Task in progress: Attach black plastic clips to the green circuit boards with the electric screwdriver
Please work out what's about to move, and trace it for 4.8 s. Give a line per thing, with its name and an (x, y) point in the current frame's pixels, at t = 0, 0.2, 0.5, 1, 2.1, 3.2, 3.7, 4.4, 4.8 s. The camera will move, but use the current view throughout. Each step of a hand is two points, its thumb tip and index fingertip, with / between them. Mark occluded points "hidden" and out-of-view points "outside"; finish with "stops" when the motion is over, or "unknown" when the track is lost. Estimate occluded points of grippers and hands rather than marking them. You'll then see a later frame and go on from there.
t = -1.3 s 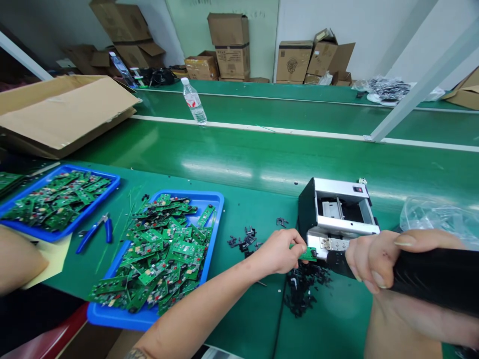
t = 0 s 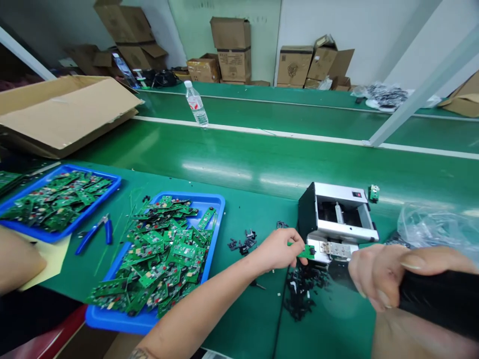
black electric screwdriver: hidden (438, 282) (432, 277) (423, 267) (426, 271) (464, 296) (387, 281) (385, 290) (385, 290)
green circuit board: (302, 250) (307, 253) (307, 252) (308, 253) (308, 253) (304, 253) (281, 255) (270, 264) (274, 266)
left hand: (306, 251)/(305, 253) (308, 250)/(307, 252) (307, 251)/(307, 252) (308, 251)/(307, 252) (307, 249)/(308, 252) (307, 248)/(304, 254) (282, 254)/(277, 252) (277, 253)/(286, 257) (276, 251)/(284, 256)

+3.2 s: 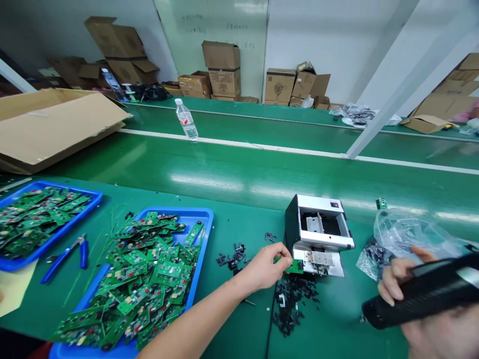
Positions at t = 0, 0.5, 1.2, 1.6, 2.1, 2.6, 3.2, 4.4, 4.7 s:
black electric screwdriver: (423, 293) (367, 287) (365, 296) (365, 296) (365, 296) (365, 296) (365, 296) (462, 331) (453, 307)
green circuit board: (290, 264) (268, 268) (257, 278) (260, 280) (285, 301) (284, 309) (284, 314) (289, 262) (289, 261)
small black plastic clip: hidden hidden hidden hidden (301, 307) (295, 308) (294, 315) hidden hidden
left hand: (293, 260)/(290, 265) (269, 267)/(265, 265) (263, 267)/(271, 270) (262, 264)/(271, 269) (293, 306)/(290, 309) (287, 305)/(291, 306) (288, 308)/(290, 315) (294, 257)/(288, 261) (294, 256)/(288, 260)
right hand: outside/(412, 256) (364, 278)/(375, 272) (302, 323)/(303, 323) (312, 317)/(310, 305) (306, 308)/(299, 308) (298, 315)/(292, 312) (299, 318)/(292, 318) outside/(476, 320) outside/(420, 264)

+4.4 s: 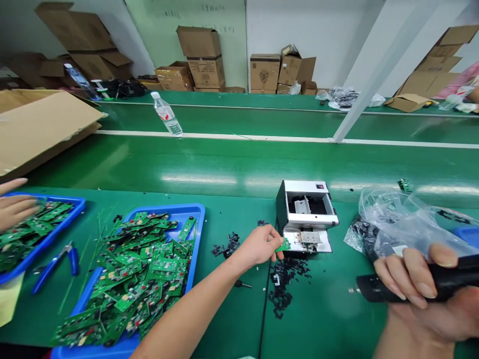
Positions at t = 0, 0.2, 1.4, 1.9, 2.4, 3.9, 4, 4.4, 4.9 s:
black electric screwdriver: (427, 282) (415, 261) (357, 220) (345, 211) (376, 249) (353, 229) (352, 228) (347, 223) (339, 222)
right hand: (465, 294)/(437, 271) outside/(387, 228) (436, 242)/(317, 210) (402, 225)/(304, 204) (445, 279)/(347, 232) unknown

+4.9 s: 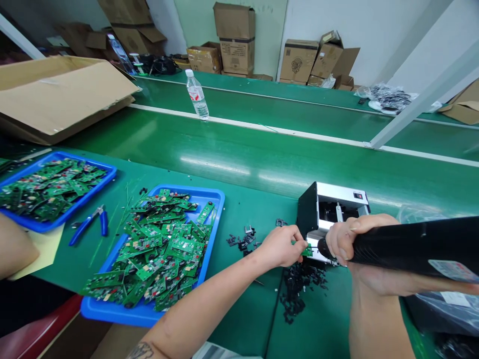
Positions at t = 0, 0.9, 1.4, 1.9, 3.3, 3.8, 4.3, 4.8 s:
black electric screwdriver: (408, 246) (442, 283) (421, 280) (410, 273) hidden hidden (376, 283) (376, 283)
green circuit board: (305, 249) (308, 248) (304, 248) (303, 248) (278, 188) (282, 182) stops
left hand: (306, 243)/(303, 247) (305, 243)/(302, 249) (305, 243)/(304, 248) (305, 243)/(303, 247) (280, 194)/(282, 189) (219, 201)/(220, 197) (209, 209)/(210, 206) (237, 208)/(239, 206)
right hand: outside/(361, 231) outside/(399, 252) (456, 289)/(404, 256) (406, 276)/(373, 248) unknown

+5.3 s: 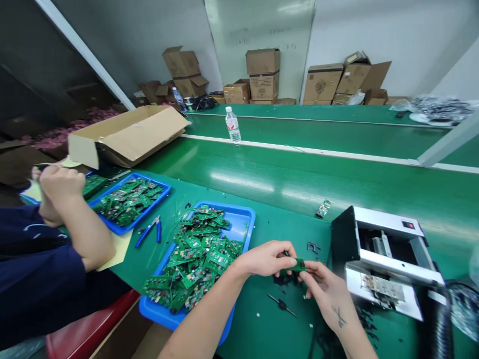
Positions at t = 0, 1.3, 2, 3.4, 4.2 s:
black electric screwdriver: (436, 325) (436, 325) (436, 325) outside outside
green circuit board: (293, 264) (299, 281) (335, 278) (342, 278) (345, 281)
small black plastic clip: (301, 272) (308, 288) (345, 282) hidden hidden
left hand: (296, 262)/(294, 264) (300, 283)/(305, 285) (340, 276)/(336, 278) (347, 278)/(339, 280) (350, 280)/(341, 283)
right hand: (301, 269)/(298, 264) (312, 291)/(303, 291) (438, 326)/(464, 333) unknown

